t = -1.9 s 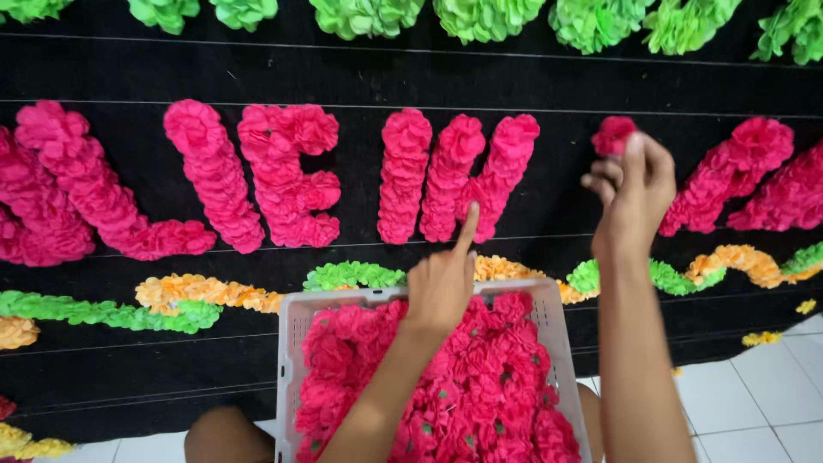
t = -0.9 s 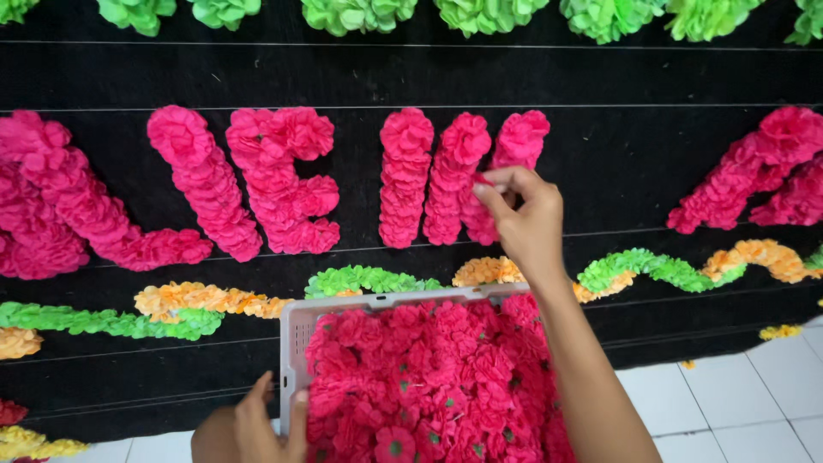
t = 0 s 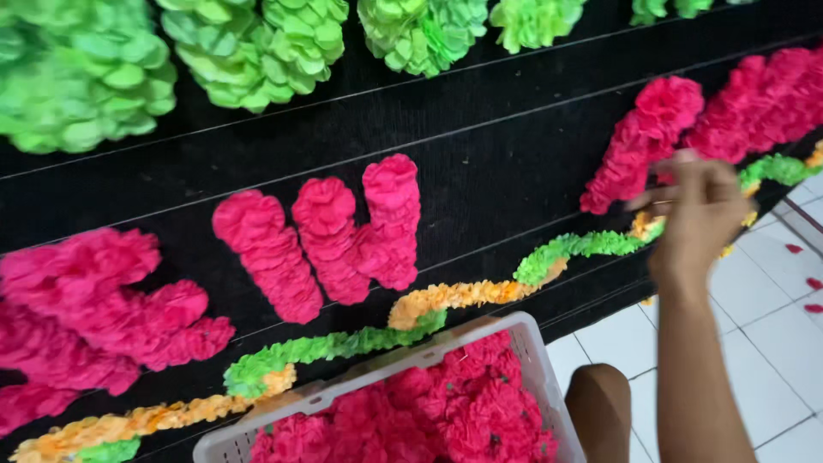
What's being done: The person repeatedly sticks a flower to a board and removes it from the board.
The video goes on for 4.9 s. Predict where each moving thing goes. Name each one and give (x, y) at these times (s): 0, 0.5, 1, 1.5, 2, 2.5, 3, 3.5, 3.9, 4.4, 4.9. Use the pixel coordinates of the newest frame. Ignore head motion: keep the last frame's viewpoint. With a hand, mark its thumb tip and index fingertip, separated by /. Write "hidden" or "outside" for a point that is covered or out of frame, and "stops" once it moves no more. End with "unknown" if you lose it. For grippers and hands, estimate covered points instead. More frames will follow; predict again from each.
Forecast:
small bunch of pink flowers: (669, 105) (670, 141) (600, 300) (478, 390) (339, 358) (350, 343) (358, 353) (386, 277) (373, 241) stops
pink fabric flower: hidden hidden hidden hidden (431, 296) (375, 249) (369, 253) hidden hidden hidden hidden
right hand: (678, 154)/(669, 173) (689, 142)/(696, 126) (614, 298)/(615, 285) (493, 395)/(486, 357) (433, 297)/(431, 290) (378, 241)/(379, 238) (378, 328)/(379, 327) (405, 265)/(393, 256) (378, 232)/(368, 219) (393, 250)/(403, 236) (669, 161)/(669, 152)

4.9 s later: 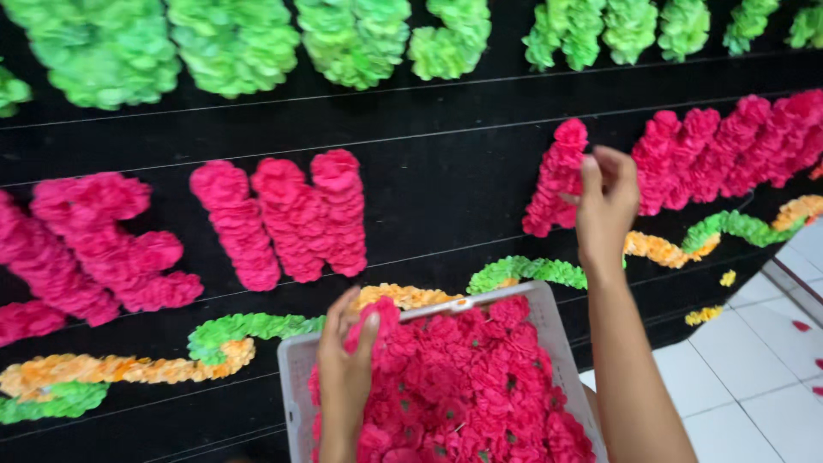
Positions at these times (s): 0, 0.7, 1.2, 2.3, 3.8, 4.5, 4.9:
handful of pink flowers: (373, 322) (423, 328) (413, 363) (379, 372) (377, 367) (347, 347) (361, 335)
pink fabric flower: hidden hidden (583, 161) (394, 274) (384, 250) stops
pink fabric flower: hidden hidden hidden hidden hidden (421, 298) (391, 248)
left hand: (373, 314)/(360, 290) (439, 327)/(419, 308) (416, 360)/(414, 342) (398, 365)/(392, 343) (389, 366)/(382, 347) (365, 338)/(352, 323) (369, 331)/(351, 315)
right hand: (587, 162)/(590, 154) (471, 310)/(462, 296) (598, 164)/(600, 173) (403, 272)/(396, 267) (394, 250)/(423, 261) (416, 304)/(417, 287) (394, 255)/(396, 249)

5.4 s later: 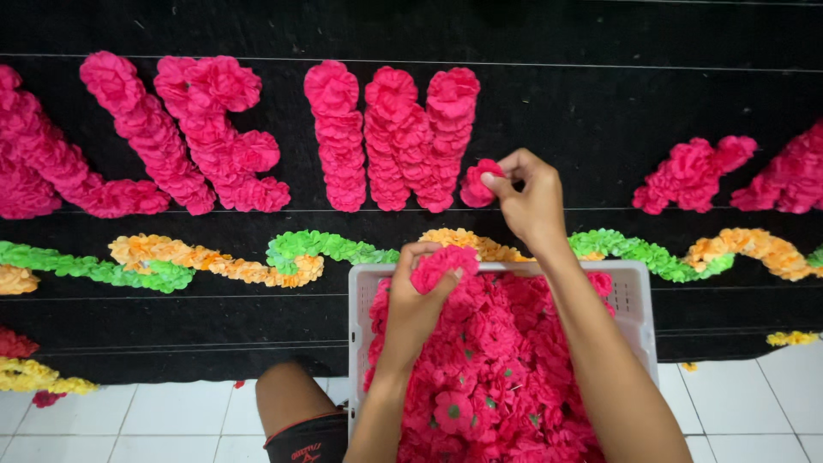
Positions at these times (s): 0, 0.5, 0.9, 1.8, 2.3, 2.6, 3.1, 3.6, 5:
handful of pink flowers: (444, 269) (443, 264) (435, 253) (435, 260) (444, 249) (451, 246) (439, 246) (445, 240) (457, 221)
pink fabric flower: hidden hidden (508, 229) (484, 175) stops
pink fabric flower: hidden hidden hidden (466, 247) (493, 170) (484, 161) stops
pink fabric flower: hidden hidden hidden hidden hidden hidden hidden (498, 222) (492, 147)
left hand: (456, 273)/(437, 250) (455, 266)/(434, 246) (456, 247)/(439, 226) (464, 255)/(449, 236) (463, 249)/(445, 221) (466, 243)/(449, 216) (451, 249)/(438, 222) (458, 234)/(456, 211) (486, 215)/(468, 182)
right hand: (484, 177)/(490, 174) (477, 176)/(498, 171) (502, 230)/(506, 231) (475, 239)/(475, 235) (489, 180)/(491, 172) (488, 162)/(493, 154) (492, 158)/(510, 191) (508, 217)/(506, 216) (519, 207)/(526, 194)

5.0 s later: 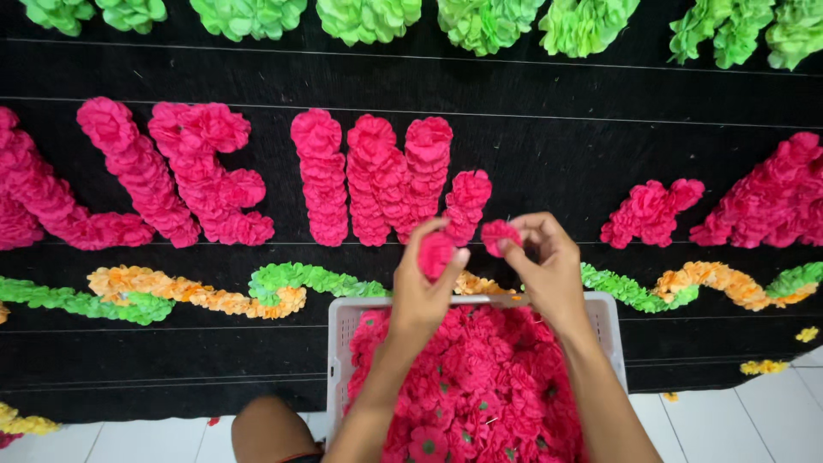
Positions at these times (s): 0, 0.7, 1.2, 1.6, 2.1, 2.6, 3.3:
handful of pink flowers: (436, 255) (471, 258) (451, 273) hidden hidden hidden hidden
pink fabric flower: (500, 237) (474, 175) stops
pink fabric flower: hidden hidden (485, 230) (474, 172) (476, 159) stops
pink fabric flower: hidden hidden hidden (447, 265) (466, 241) (480, 158) (478, 140)
left hand: (463, 249)/(447, 217) (485, 267)/(465, 201) (474, 264)/(448, 200) (452, 271)/(435, 217) (460, 265)/(441, 176) (469, 240)/(477, 189) (426, 302)/(430, 273)
right hand: (495, 241)/(501, 229) (475, 178)/(482, 177) (482, 227)/(482, 219) (474, 178)/(477, 170) (463, 241)/(464, 228) (476, 165)/(479, 156) (679, 201)/(678, 202)

